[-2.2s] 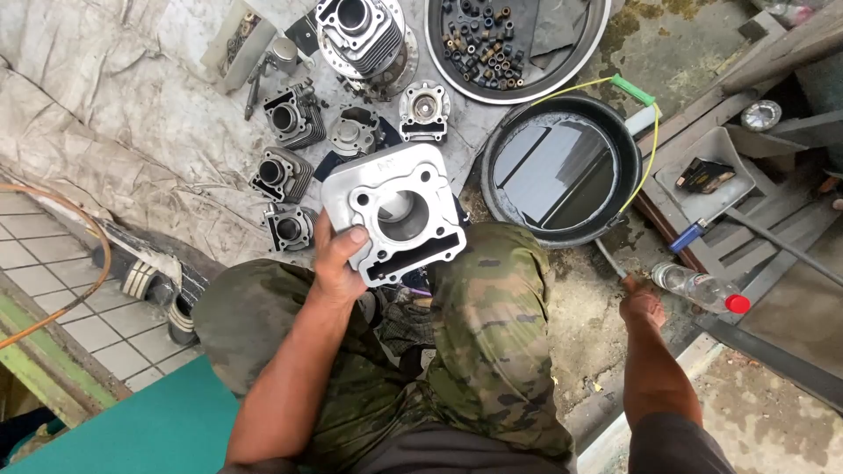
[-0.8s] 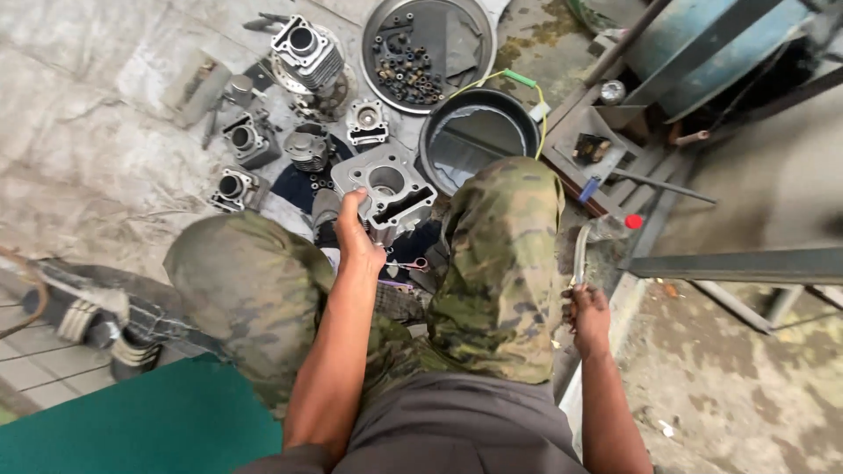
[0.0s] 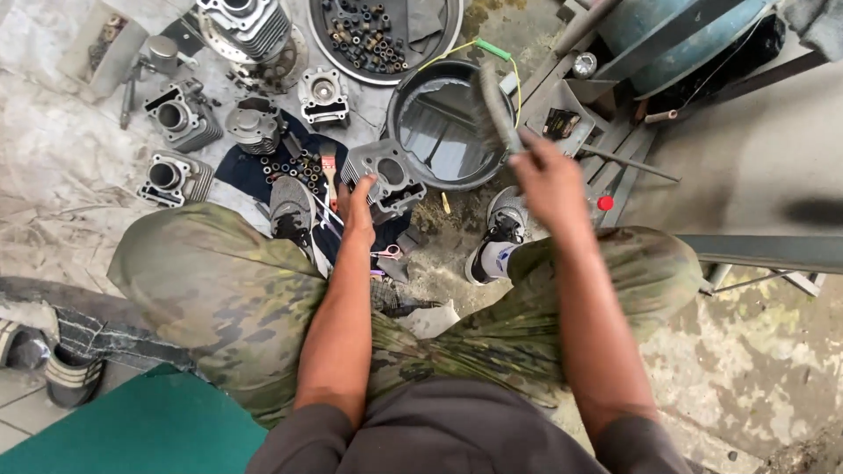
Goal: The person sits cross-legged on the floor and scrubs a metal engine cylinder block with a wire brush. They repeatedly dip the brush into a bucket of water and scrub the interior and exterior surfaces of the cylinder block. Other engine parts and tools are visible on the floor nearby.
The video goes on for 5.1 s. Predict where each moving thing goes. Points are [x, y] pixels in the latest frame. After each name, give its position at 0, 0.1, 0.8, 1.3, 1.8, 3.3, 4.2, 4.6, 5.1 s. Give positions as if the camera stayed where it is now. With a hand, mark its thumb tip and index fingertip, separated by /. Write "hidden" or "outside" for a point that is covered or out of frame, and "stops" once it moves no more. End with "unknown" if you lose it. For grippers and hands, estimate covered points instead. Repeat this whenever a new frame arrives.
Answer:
silver finned engine cylinder block: [385, 178] [386, 178] [404, 186] [400, 187] [401, 188] [400, 186] stops
long-handled wire brush: [501, 116] [477, 133] [455, 167] [457, 150] [463, 171] [466, 174] [436, 186] [435, 185] [438, 193]
left hand: [374, 179]/[358, 184] [378, 180]/[361, 183] [397, 188]/[382, 186] [385, 185]/[378, 191] [400, 181]/[377, 190] [397, 179]/[367, 180] stops
right hand: [516, 160]/[518, 134] [481, 172]/[482, 152] [466, 189]/[463, 175] [465, 184]/[462, 164] [472, 204]/[471, 186] [471, 205]/[473, 185] [457, 230]/[444, 205] [456, 231]/[443, 206] [466, 242]/[448, 214]

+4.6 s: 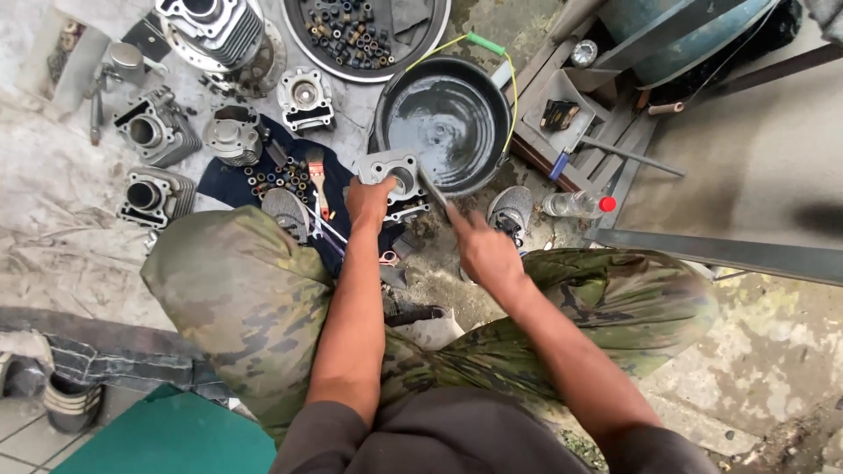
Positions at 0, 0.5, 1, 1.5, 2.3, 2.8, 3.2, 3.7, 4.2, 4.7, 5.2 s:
long-handled wire brush: [436, 192] [440, 200] [441, 192] [441, 177] [426, 161] [433, 179] [432, 160] [426, 156] [420, 162] [431, 198] [433, 200]
right hand: [460, 242]/[446, 214] [471, 253]/[451, 223] [457, 237]/[446, 204] [456, 209]/[447, 182] [445, 209]/[436, 177] [458, 229]/[442, 195] [449, 200]/[451, 160] [444, 211]/[439, 171] [439, 217]/[427, 174] [454, 249]/[436, 209] [461, 258]/[446, 216]

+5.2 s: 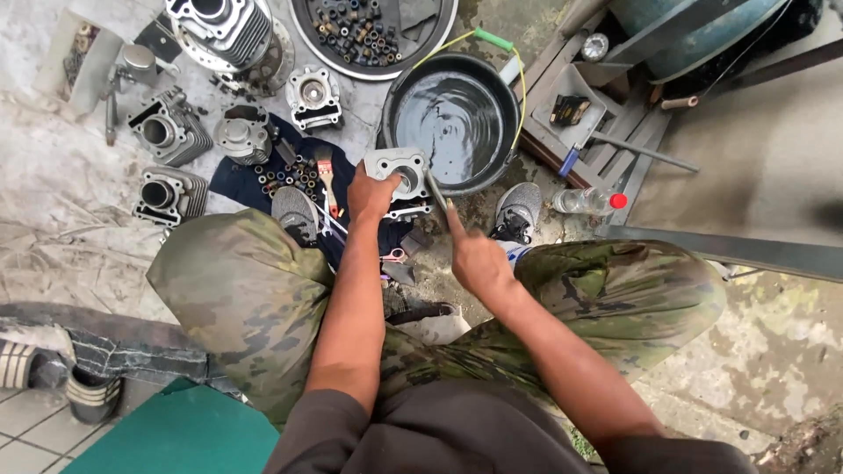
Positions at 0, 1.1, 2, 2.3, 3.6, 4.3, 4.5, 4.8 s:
long-handled wire brush: [439, 199] [436, 200] [459, 180] [453, 197] [435, 163] [462, 142] [465, 151] [456, 146]
right hand: [467, 256]/[452, 214] [466, 257]/[448, 219] [466, 217]/[461, 196] [470, 225]/[460, 206] [449, 217]/[438, 182] [471, 173]/[471, 153] [471, 175]/[471, 162] [464, 190]/[462, 165]

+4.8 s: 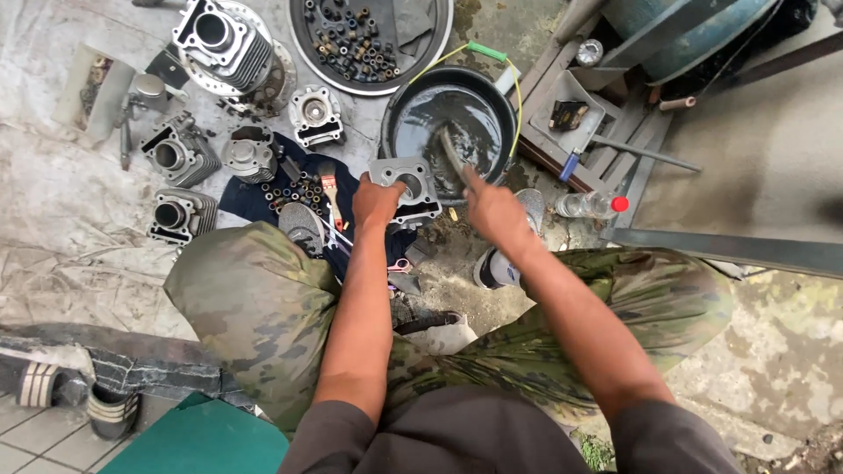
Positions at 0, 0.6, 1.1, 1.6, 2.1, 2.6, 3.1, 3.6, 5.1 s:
long-handled wire brush: [456, 158] [428, 178] [437, 190] [441, 211] [447, 198] [434, 180] [438, 182] [426, 194] [430, 169]
right hand: [465, 201]/[462, 177] [437, 223]/[435, 192] [444, 241]/[442, 205] [463, 269]/[453, 233] [462, 250]/[453, 212] [450, 228]/[443, 194] [445, 232]/[445, 198] [440, 240]/[430, 205] [439, 215]/[440, 183]

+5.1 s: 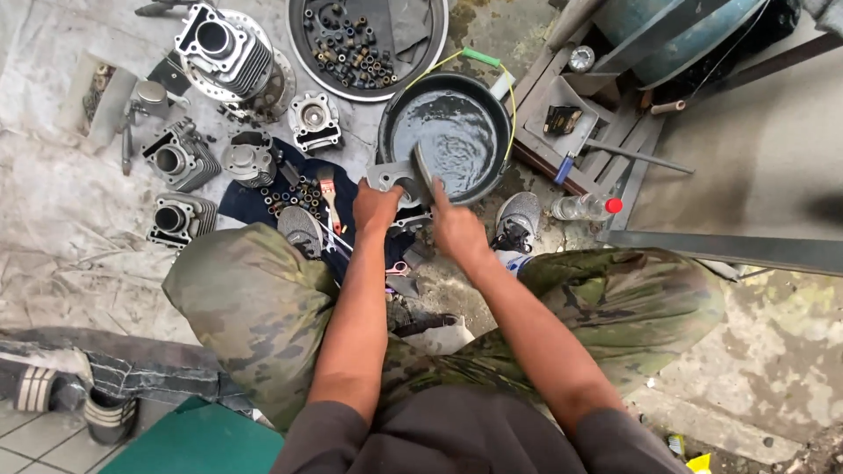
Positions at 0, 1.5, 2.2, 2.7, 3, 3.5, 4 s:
silver finned engine cylinder block: [398, 191] [401, 195] [402, 194] [416, 190] [455, 133] [476, 88] [418, 199]
long-handled wire brush: [425, 172] [447, 179] [436, 171] [492, 162] [558, 129] [547, 133] [476, 178]
left hand: [395, 188]/[362, 181] [395, 190]/[365, 182] [393, 191]/[364, 181] [414, 187]/[392, 150] [448, 155]/[479, 102] [486, 101]/[507, 52] [428, 199]/[413, 160]
right hand: [434, 218]/[435, 186] [457, 234]/[457, 199] [444, 223]/[442, 185] [490, 197]/[493, 174] [557, 174]/[566, 143] [543, 176]/[560, 141] [464, 213]/[475, 189]

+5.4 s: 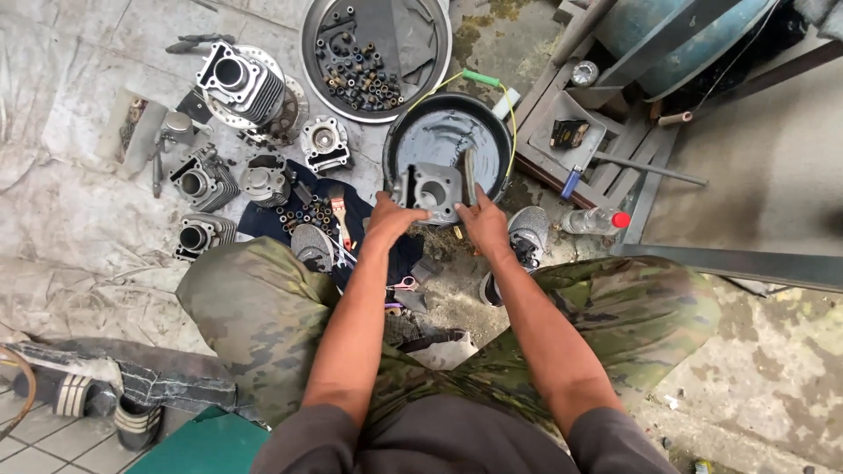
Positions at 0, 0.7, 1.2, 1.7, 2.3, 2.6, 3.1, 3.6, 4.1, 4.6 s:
silver finned engine cylinder block: [432, 194] [414, 208] [413, 203] stops
long-handled wire brush: [469, 179] [464, 182] [478, 173] [431, 174] [430, 177] [433, 189] [431, 180] [434, 177] [439, 176] [435, 170]
left hand: [430, 212]/[386, 196] [411, 210]/[374, 214] [406, 207]/[373, 204] [405, 206]/[378, 204] stops
right hand: [450, 206]/[470, 186] [469, 204]/[473, 189] [483, 215]/[485, 190] [444, 226]/[441, 186] [449, 229]/[442, 189] [451, 243]/[443, 204] [449, 233]/[441, 195] [449, 234]/[442, 193] [450, 235]/[447, 193] [449, 225]/[447, 183]

